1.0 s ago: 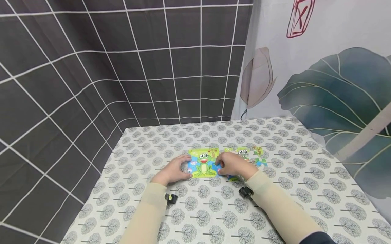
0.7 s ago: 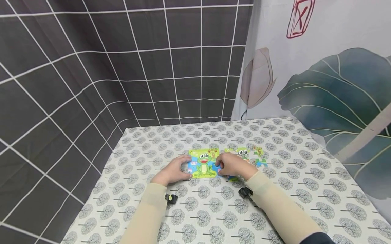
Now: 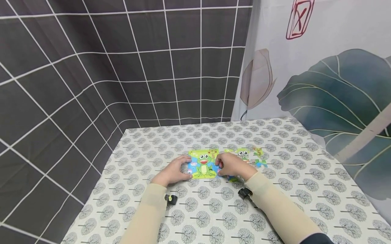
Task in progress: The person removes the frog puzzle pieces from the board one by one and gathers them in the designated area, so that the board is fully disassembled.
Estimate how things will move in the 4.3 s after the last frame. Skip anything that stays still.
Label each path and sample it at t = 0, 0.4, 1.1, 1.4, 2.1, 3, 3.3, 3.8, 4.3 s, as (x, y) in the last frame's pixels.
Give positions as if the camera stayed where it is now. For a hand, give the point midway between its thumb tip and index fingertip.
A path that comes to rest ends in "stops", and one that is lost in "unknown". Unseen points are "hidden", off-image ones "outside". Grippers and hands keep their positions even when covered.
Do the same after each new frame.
blue and green frog puzzle piece: (215, 170) (215, 170) (216, 169) (219, 168) (236, 167) (262, 170) (265, 174) stops
right hand: (220, 172) (220, 171) (221, 167) (225, 165) (244, 165) (269, 169) (272, 171) stops

